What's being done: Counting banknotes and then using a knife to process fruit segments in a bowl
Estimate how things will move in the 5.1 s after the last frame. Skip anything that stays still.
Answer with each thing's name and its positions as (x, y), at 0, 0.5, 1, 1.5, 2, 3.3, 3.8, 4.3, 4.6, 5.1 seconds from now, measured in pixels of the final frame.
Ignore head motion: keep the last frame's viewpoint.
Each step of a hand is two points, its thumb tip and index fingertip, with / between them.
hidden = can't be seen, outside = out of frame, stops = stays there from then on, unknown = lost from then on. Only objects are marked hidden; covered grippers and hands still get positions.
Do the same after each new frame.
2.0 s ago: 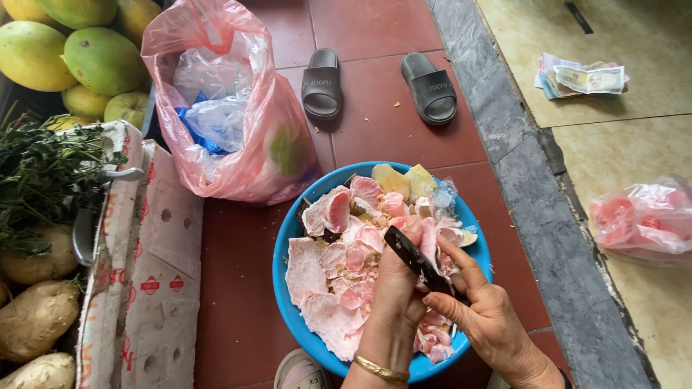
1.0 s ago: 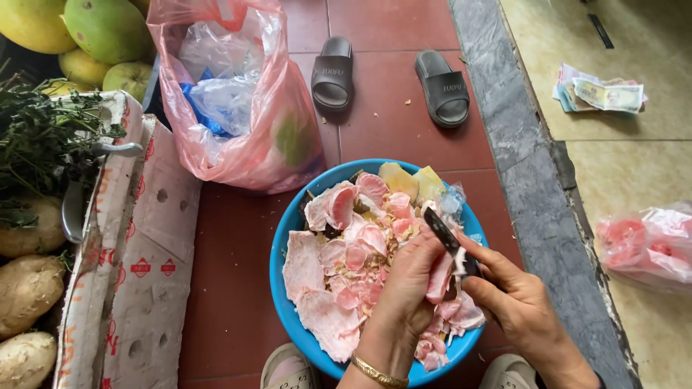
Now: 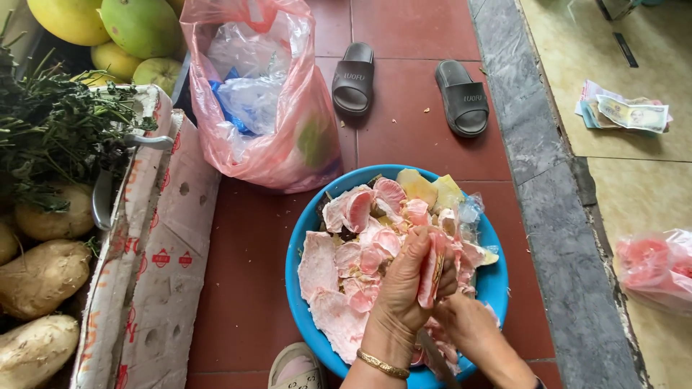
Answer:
dark-bladed knife: (431, 353) (390, 282) stops
pink pomelo segment: (432, 268) (436, 265) (452, 262) (447, 251) (421, 249) (420, 257) (455, 247) (450, 251) (451, 250) (458, 256)
left hand: (430, 232)/(433, 255) (427, 231)/(426, 236) (449, 233)/(466, 231) (438, 233)/(457, 230) (409, 234)/(418, 217) (413, 225)/(421, 222) (447, 241)/(434, 227) (443, 235)/(439, 233) (446, 234)/(448, 233) (451, 235)/(461, 236)
right hand: (432, 300)/(433, 293) (453, 266)/(448, 258) (465, 257)/(464, 262) (471, 257)/(468, 272) (434, 273)/(437, 278) (445, 280)/(454, 275) (472, 252)/(476, 225) (460, 246)/(460, 235) (465, 245)/(460, 234) (475, 244)/(468, 241)

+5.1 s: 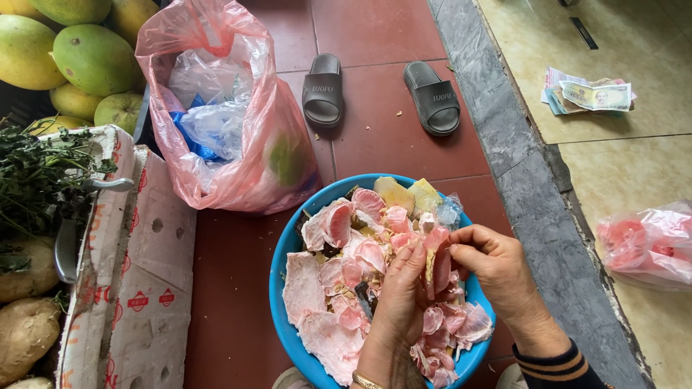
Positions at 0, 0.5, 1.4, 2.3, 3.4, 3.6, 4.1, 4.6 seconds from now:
pink pomelo segment: (436, 263) (438, 259) (420, 256) (383, 258) (423, 264) (424, 263) (411, 263) (418, 259)
left hand: (426, 243)/(436, 242) (434, 243)/(441, 236) (409, 239)/(410, 240) (366, 230)/(384, 223) (413, 240)/(413, 235) (413, 242)/(411, 237) (395, 240)/(394, 236) (404, 240)/(402, 235)
right hand: (451, 249)/(444, 246) (447, 247)/(438, 238) (425, 275)/(432, 260) (424, 289)/(438, 258) (432, 256)/(433, 255) (434, 259)/(436, 255) (445, 263)/(442, 262) (425, 253)/(424, 253)

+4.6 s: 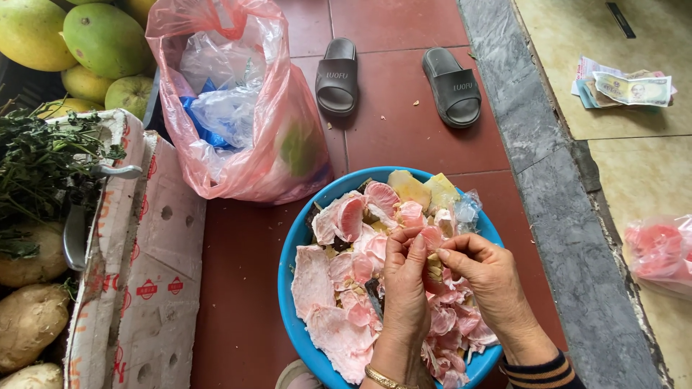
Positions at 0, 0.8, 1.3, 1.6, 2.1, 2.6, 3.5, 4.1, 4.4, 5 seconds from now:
dark-bladed knife: (375, 296) (375, 296) (375, 296) (375, 296) (375, 296) (375, 296) (375, 296) (414, 304) (435, 308) (480, 317)
pink pomelo segment: (434, 259) (426, 260) (427, 261) (426, 263) (423, 265) (426, 264) (429, 263) (402, 259) (407, 258) (398, 260)
left hand: (420, 239)/(418, 233) (410, 236)/(407, 230) (415, 236)/(411, 229) (413, 234)/(410, 229) (403, 236)/(400, 232) (417, 236)/(413, 228) (423, 235)/(422, 230) (388, 229)/(398, 224) (387, 227)/(404, 217) (374, 225)/(392, 222)
right hand: (442, 253)/(441, 253) (442, 261)/(442, 251) (437, 268)/(437, 267) (441, 271)/(444, 265) (452, 267)/(453, 264) (445, 279)/(446, 278) (446, 285)/(444, 290) (428, 334)/(423, 310) (401, 370)/(405, 318) (498, 323)/(470, 296)

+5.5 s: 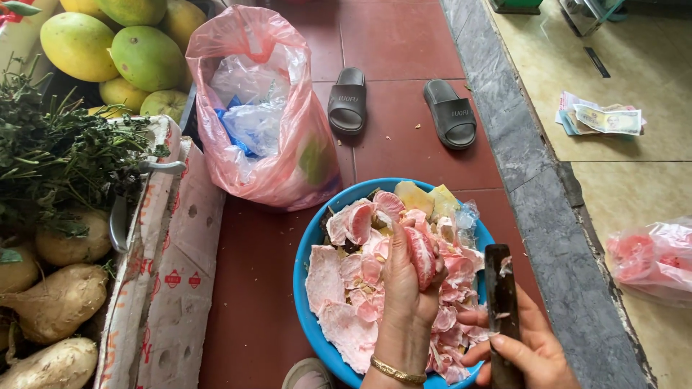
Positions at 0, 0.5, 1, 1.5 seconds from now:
dark-bladed knife: (503, 313) (459, 321) (457, 304) (546, 272)
pink pomelo segment: (421, 256) (428, 256) (440, 255) (450, 263)
left hand: (393, 223)/(412, 227) (401, 226)/(415, 234) (415, 229)/(421, 240) (432, 226)/(435, 222)
right hand: (496, 340)/(498, 286) (461, 353)/(472, 290) (461, 335)/(467, 276) (542, 279)/(525, 242)

